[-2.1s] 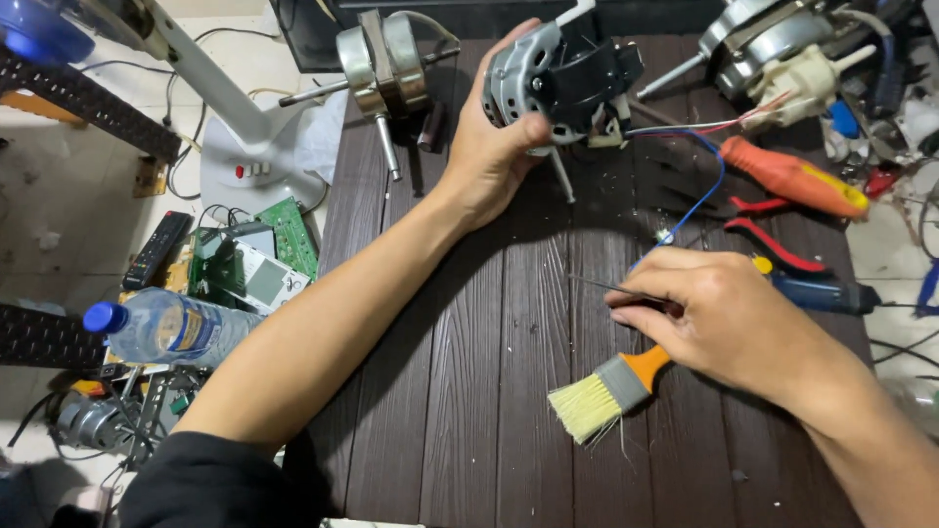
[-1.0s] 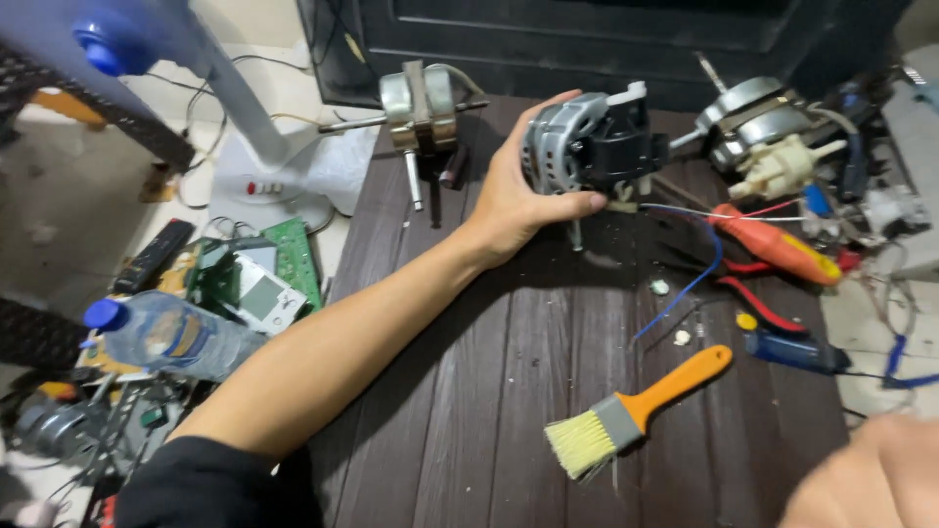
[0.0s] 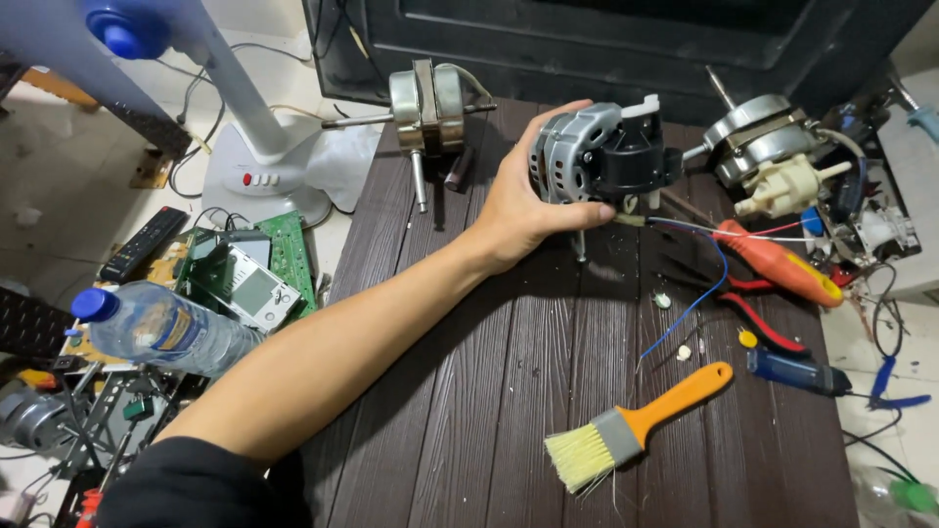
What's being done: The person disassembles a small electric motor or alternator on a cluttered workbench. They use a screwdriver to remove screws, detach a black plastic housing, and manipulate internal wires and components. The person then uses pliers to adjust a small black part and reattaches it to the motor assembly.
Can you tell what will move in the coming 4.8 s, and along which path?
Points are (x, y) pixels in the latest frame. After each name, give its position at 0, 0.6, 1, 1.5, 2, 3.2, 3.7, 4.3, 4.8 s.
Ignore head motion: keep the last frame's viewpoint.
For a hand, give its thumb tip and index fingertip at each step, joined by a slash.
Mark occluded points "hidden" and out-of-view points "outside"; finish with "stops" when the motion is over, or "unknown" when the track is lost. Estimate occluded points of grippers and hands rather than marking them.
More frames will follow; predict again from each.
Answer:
silver fan motor with black gearbox: (599, 154) (612, 152) (611, 155) (613, 158) (608, 153) (598, 150) (587, 140) (574, 134) (579, 135)
small red-handled screwdriver: hidden (711, 240) (677, 252) (678, 250) (661, 242) (651, 266) (683, 277) (687, 190) (751, 193)
left hand: (612, 213)/(591, 106) (625, 217)/(594, 98) (622, 220)/(589, 99) (625, 225)/(590, 101) (626, 223)/(584, 103) (628, 220)/(569, 90) (616, 201)/(561, 92) (605, 184)/(547, 90) (609, 190)/(554, 91)

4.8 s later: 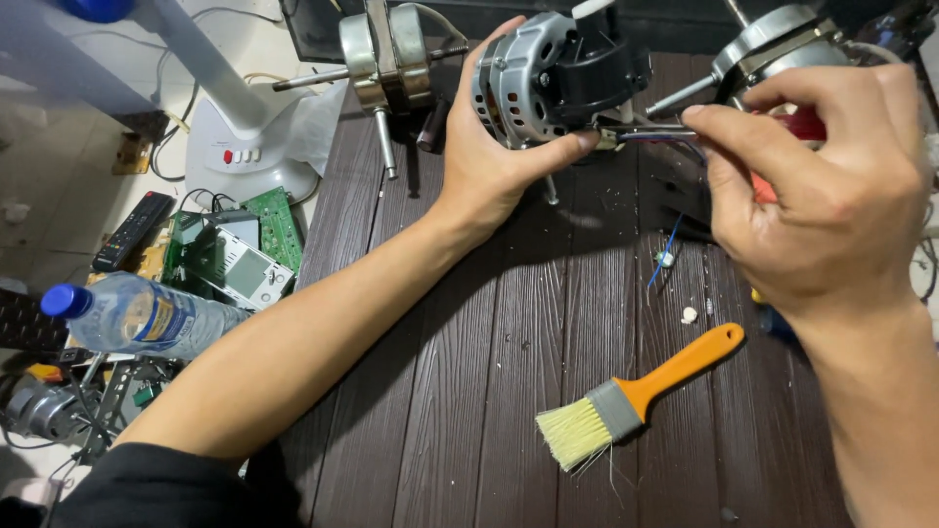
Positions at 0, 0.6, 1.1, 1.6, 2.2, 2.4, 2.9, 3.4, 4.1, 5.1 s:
small red-handled screwdriver: (763, 131) (744, 135) (737, 145) (743, 132) (730, 144) (737, 134) (754, 146) (746, 129) (733, 134) (734, 150)
left hand: (593, 141)/(523, 24) (595, 148)/(514, 19) (593, 140)/(506, 13) (594, 137)/(506, 12) (595, 136)/(510, 11) (596, 136)/(514, 10) (602, 140)/(523, 6) stops
right hand: (718, 123)/(699, 113) (761, 124)/(791, 98) (737, 126)/(782, 140) (776, 120)/(799, 107) (756, 114)/(796, 136) (763, 135)/(815, 95) (733, 130)/(804, 138) (758, 131)/(816, 96) (761, 146)/(817, 101) (728, 146)/(784, 164)

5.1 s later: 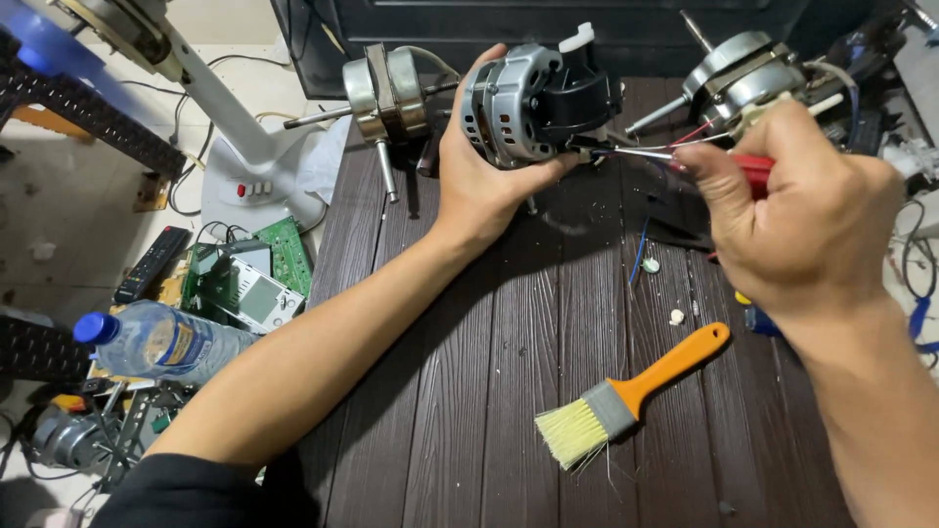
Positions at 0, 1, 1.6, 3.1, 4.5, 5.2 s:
silver fan motor with black gearbox: (537, 103) (539, 107) (539, 101) (568, 141) (581, 142) (555, 122)
small red-handled screwdriver: (697, 161) (694, 162) (705, 164) (664, 196) (688, 223) (704, 185)
left hand: (579, 161)/(504, 46) (579, 163)/(502, 49) (579, 164)/(499, 49) (606, 195)/(540, 72) (605, 206)/(560, 70) (588, 183)/(535, 64)
right hand: (689, 158)/(744, 172) (688, 151)/(745, 145) (685, 156)/(744, 175) (655, 206)/(714, 244) (658, 227)/(706, 251) (708, 218)/(693, 269)

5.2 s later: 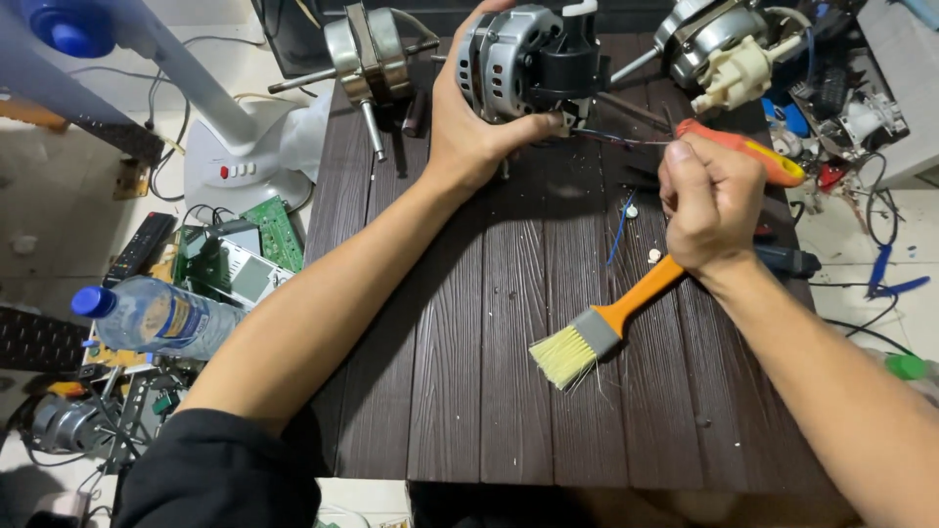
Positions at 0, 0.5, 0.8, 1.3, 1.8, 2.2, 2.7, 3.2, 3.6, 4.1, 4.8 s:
silver fan motor with black gearbox: (528, 62) (526, 58) (525, 63) (523, 70) (523, 70) (513, 49) (506, 42) (488, 32) (491, 29) (517, 42) (558, 83)
small red-handled screwdriver: (671, 126) (652, 106) (648, 106) (647, 107) (633, 149) (537, 255) (557, 274) stops
left hand: (561, 120)/(507, 4) (556, 107)/(509, 27) (557, 105)/(515, 50) (556, 105)/(511, 56) (550, 108)/(504, 39) (543, 96)/(499, 33) (534, 83)/(499, 47) (520, 74)/(490, 44) (522, 75)/(488, 28) (549, 82)/(493, 13) (587, 125)/(531, 52)
right hand: (672, 148)/(662, 201) (661, 131)/(653, 190) (660, 126)/(650, 183) (658, 130)/(650, 187) (640, 169)/(642, 189) (536, 262)/(540, 254) (575, 232)/(582, 234) (576, 164)/(601, 140) (560, 145)/(594, 153) (583, 147)/(576, 123) (599, 190)/(606, 187)

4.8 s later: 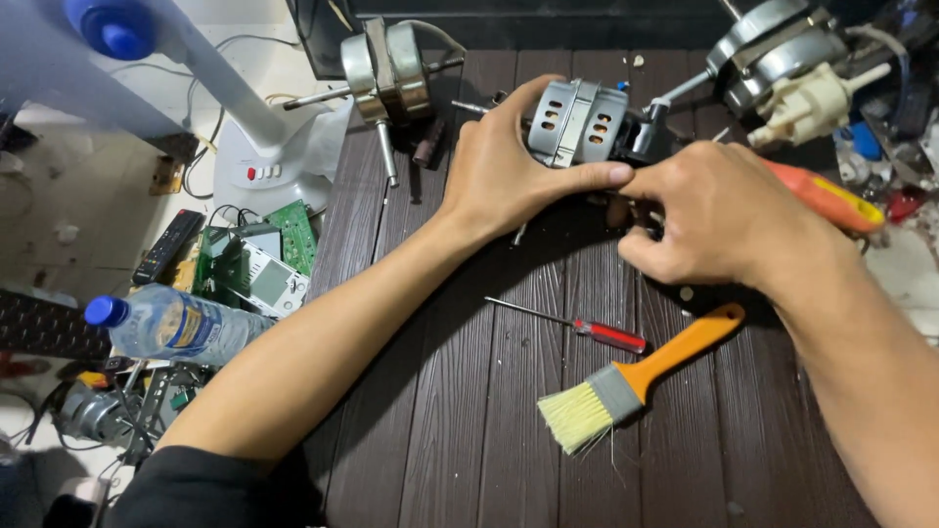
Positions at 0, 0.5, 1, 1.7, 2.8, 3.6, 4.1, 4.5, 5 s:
silver fan motor with black gearbox: (590, 126) (589, 119) (561, 126) stops
red-handled long-nose pliers: (752, 236) (752, 236) (752, 236) (752, 236) (781, 236) (818, 164) (717, 202) (724, 193) (734, 181)
small black capacitor block: hidden (633, 266) (625, 211) (619, 199) (543, 90) (559, 90) (586, 109) (599, 131) (603, 133)
left hand: (621, 175)/(562, 84) (599, 143)/(537, 101) (633, 270)/(566, 180) (613, 212)/(581, 186) (556, 119)/(553, 89) (548, 105)/(566, 104) (580, 124)/(593, 96) (589, 147)/(610, 106) (591, 141)/(610, 112)
right hand: (631, 237)/(639, 232) (629, 252)/(604, 246) (637, 158)/(592, 202) (736, 125)/(722, 150) (813, 259)/(865, 270) (844, 183)/(850, 262) (728, 246)/(763, 228) unknown

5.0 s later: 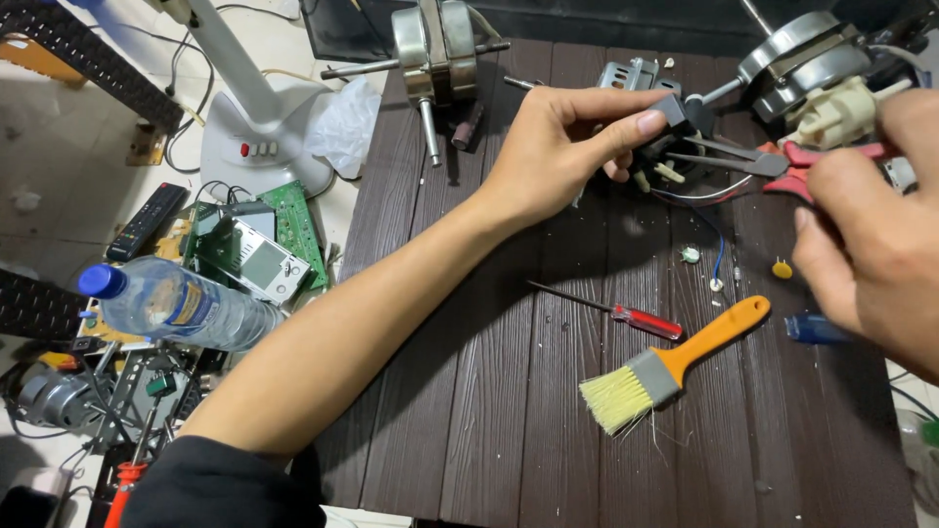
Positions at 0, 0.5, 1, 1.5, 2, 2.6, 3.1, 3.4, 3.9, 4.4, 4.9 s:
red-handled long-nose pliers: (789, 170) (779, 148) (786, 153) (782, 158) (782, 158) (781, 159) (781, 153) (777, 164) (779, 171) (802, 171) (799, 181)
small black capacitor block: (668, 117) (673, 132) (672, 153) (673, 166) (678, 163) (681, 149) (681, 142) (677, 152) (683, 165) stops
left hand: (659, 123)/(673, 98) (661, 144)/(676, 116) (661, 164)/(683, 143) (660, 179)/(681, 152) (673, 171)/(681, 149) (675, 155)/(677, 132) (671, 151)/(675, 132) (671, 162)/(676, 144) (679, 171)/(680, 151) (681, 168)/(688, 142) (682, 174)/(684, 152)
right hand: (811, 212)/(842, 186) (793, 177)/(841, 106) (816, 178)/(822, 109) (808, 179)/(797, 109) unknown

